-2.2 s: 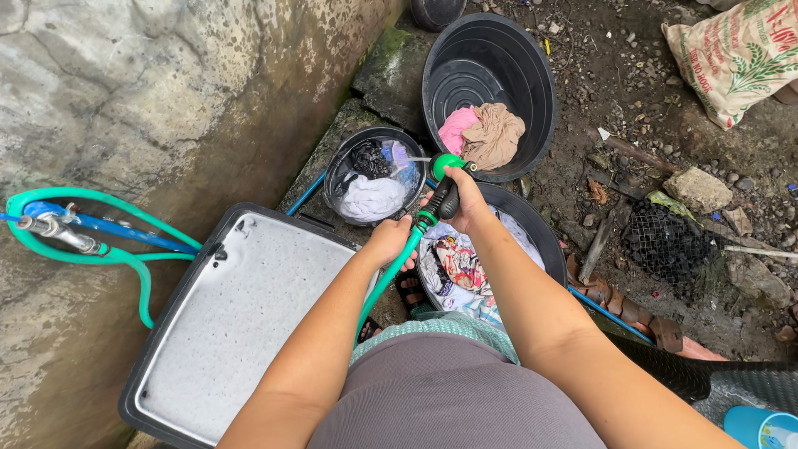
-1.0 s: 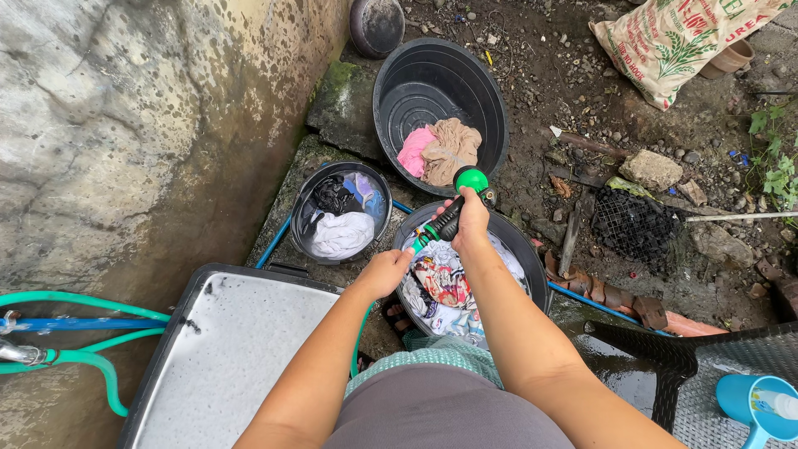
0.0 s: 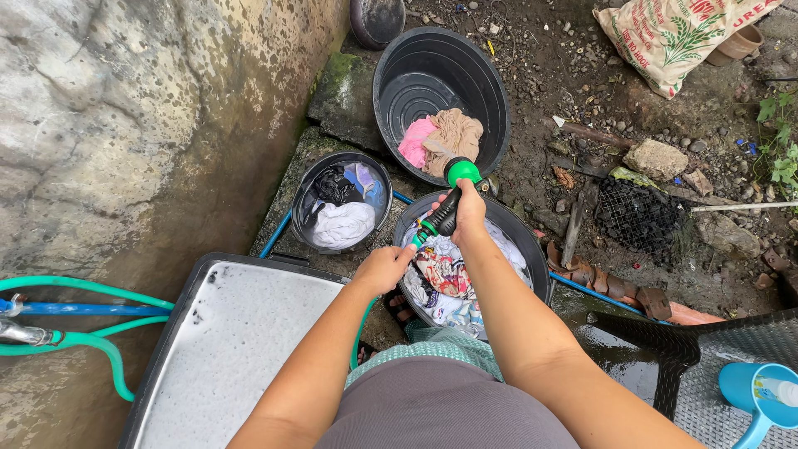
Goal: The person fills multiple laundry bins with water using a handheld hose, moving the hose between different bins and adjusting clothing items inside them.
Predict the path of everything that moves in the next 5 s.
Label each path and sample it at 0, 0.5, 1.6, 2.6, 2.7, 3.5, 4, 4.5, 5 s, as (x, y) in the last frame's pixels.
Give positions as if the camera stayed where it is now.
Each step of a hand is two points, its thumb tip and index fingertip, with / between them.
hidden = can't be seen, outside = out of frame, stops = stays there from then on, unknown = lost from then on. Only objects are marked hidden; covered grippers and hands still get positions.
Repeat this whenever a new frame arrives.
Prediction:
green garden hose with spray nozzle: (461, 175) (478, 176) (466, 184) (467, 175) (465, 174) (458, 165) (477, 169) (475, 175) (461, 173)
left hand: (415, 246)/(405, 271) (413, 246)/(400, 257) (415, 251)/(410, 273) (409, 245)/(403, 268) (409, 244)/(402, 268) (409, 242)/(401, 269) (411, 247)/(400, 254) (413, 251)/(402, 259) (407, 247)/(395, 259)
right hand: (459, 180)/(451, 191) (471, 180)/(462, 190) (464, 188)/(455, 199) (466, 179)/(454, 192) (465, 179)/(453, 191) (459, 172)/(447, 184) (479, 174)/(463, 186) (478, 177)/(462, 190) (463, 173)/(451, 186)

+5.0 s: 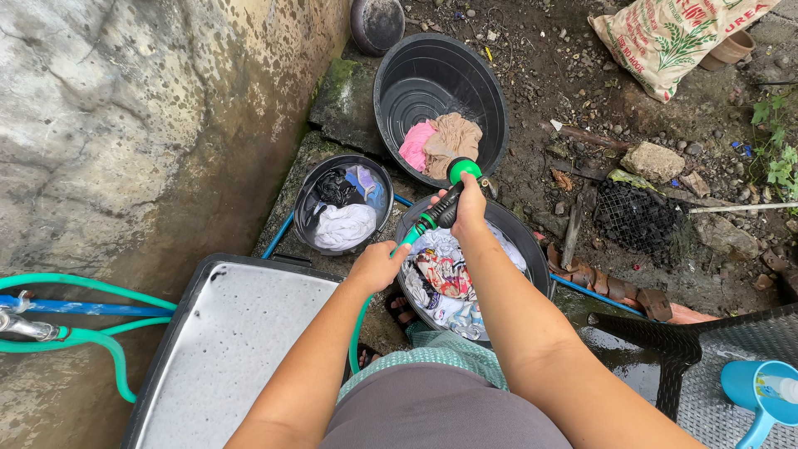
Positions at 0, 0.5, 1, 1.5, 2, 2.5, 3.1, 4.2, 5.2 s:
green garden hose with spray nozzle: (463, 172) (456, 177) (460, 183) (470, 187) (465, 178) (471, 169) (464, 172) (495, 195) (495, 177)
left hand: (408, 246)/(396, 258) (408, 249)/(398, 258) (410, 251)/(397, 264) (412, 251)/(400, 257) (409, 248)/(399, 261) (409, 245)/(397, 254) (410, 248)/(399, 255) (420, 262)/(413, 259) (420, 259)/(411, 258)
right hand: (464, 173)/(452, 186) (461, 175)/(447, 189) (466, 180)/(452, 193) (474, 185)/(459, 197) (469, 178)/(454, 190) (474, 171)/(458, 185) (470, 175)/(454, 187) (498, 193)/(480, 205) (496, 180)/(477, 194)

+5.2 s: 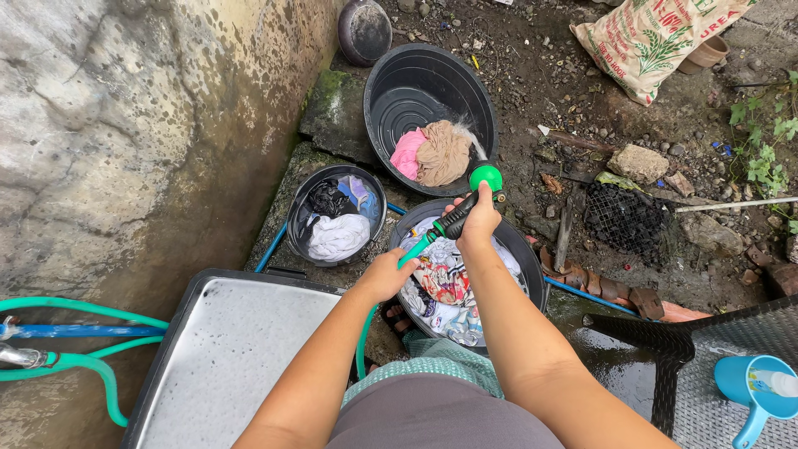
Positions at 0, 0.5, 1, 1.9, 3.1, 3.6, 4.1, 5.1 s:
green garden hose with spray nozzle: (485, 178) (449, 160) (436, 153) (426, 149) (456, 161) (438, 169) (436, 183) (446, 179)
left hand: (415, 262)/(407, 261) (400, 247)/(392, 260) (396, 195)/(391, 203) (411, 188)/(401, 191) (426, 210)/(411, 198) (421, 220)/(401, 210) (424, 226)/(401, 222) (429, 220)/(409, 218)
right hand: (486, 181)/(469, 196) (448, 162)/(439, 176) (431, 152)/(424, 166) (421, 153)/(416, 166) (448, 166)/(437, 179) (434, 173)/(425, 189) (436, 182)/(424, 199) (445, 178)/(433, 193)

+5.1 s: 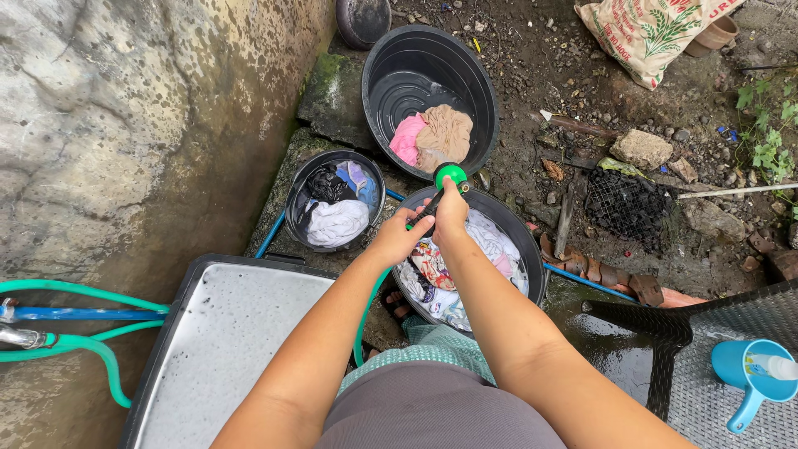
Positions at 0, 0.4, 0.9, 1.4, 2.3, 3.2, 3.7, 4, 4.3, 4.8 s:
green garden hose with spray nozzle: (450, 177) (443, 175) (433, 165) (420, 154) (422, 155) (434, 146) (451, 151) (457, 157) (462, 165) (463, 177)
left hand: (433, 219)/(413, 217) (429, 220)/(408, 216) (420, 213)/(400, 211) (410, 204)/(391, 203) (413, 204)/(393, 203) (420, 205)/(401, 198) (430, 208)/(413, 198) (432, 213)/(416, 203) (436, 219)/(419, 209) (439, 226)/(420, 216)
right hand: (449, 177)/(437, 191) (443, 175)/(431, 191) (430, 166)/(421, 184) (416, 156)/(411, 173) (419, 157)/(413, 174) (429, 152)/(425, 169) (446, 156)/(440, 170) (451, 162)/(443, 176) (457, 169)/(447, 184) (459, 177)/(446, 194)

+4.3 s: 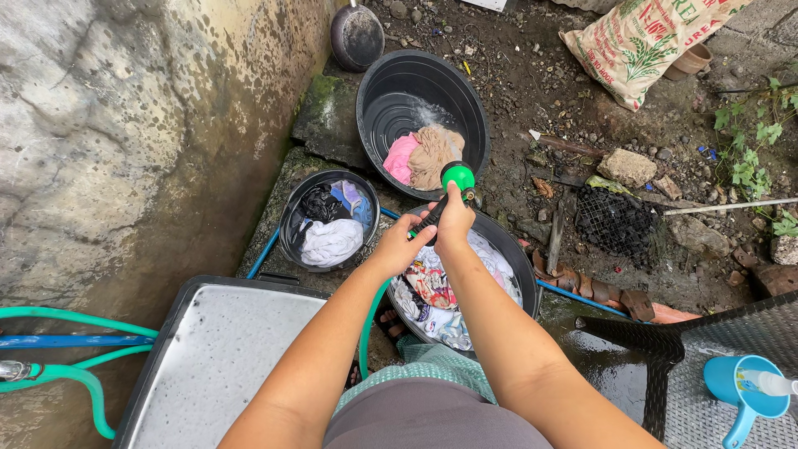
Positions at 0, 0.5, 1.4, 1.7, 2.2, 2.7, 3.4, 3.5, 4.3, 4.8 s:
green garden hose with spray nozzle: (458, 178) (459, 190) (457, 189) (457, 188) (457, 190) (452, 210) (464, 273) (469, 281) (496, 284) (499, 232)
left hand: (433, 230)/(417, 221) (436, 237)/(417, 228) (436, 236)/(418, 229) (436, 236)/(418, 228) (437, 237)/(417, 229) (435, 262)/(415, 248) (455, 316)/(423, 290) (465, 323)/(423, 295) (507, 311)/(474, 307) (508, 254)/(478, 256)
right hand: (453, 183)/(443, 197) (455, 190)/(442, 206) (454, 191)/(441, 207) (453, 191)/(442, 207) (452, 192)/(441, 208) (443, 211)/(438, 223) (448, 277)/(440, 285) (449, 288)/(442, 292) (479, 293)/(471, 299) (486, 245)/(477, 255)

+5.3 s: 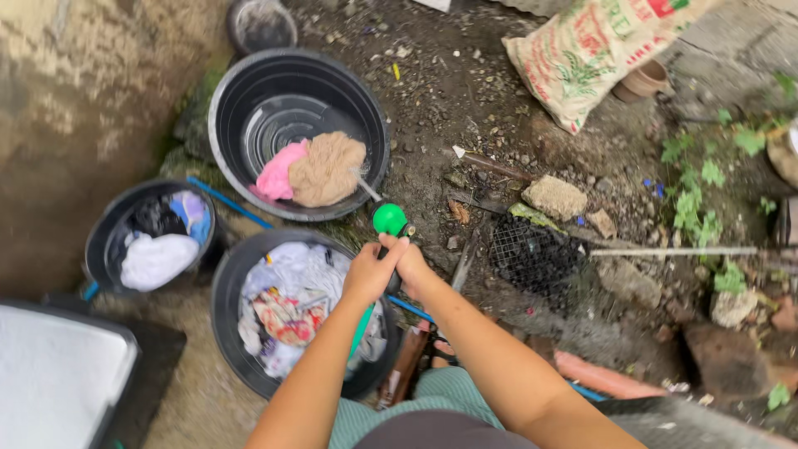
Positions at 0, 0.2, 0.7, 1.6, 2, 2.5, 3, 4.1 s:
green garden hose with spray nozzle: (389, 220) (435, 176) (491, 105) (416, 12) (398, 2) outside outside outside
left hand: (405, 242)/(378, 247) (464, 195)/(433, 211) (527, 108)/(488, 141) outside/(432, 35) outside/(414, 40) (398, 2)/(405, 29) outside outside/(395, 12)
right hand: (383, 235)/(378, 242) (431, 190)/(425, 205) (487, 114)/(479, 127) (417, 19)/(416, 35) (400, 4)/(402, 21) outside outside/(384, 4) outside/(386, 15)

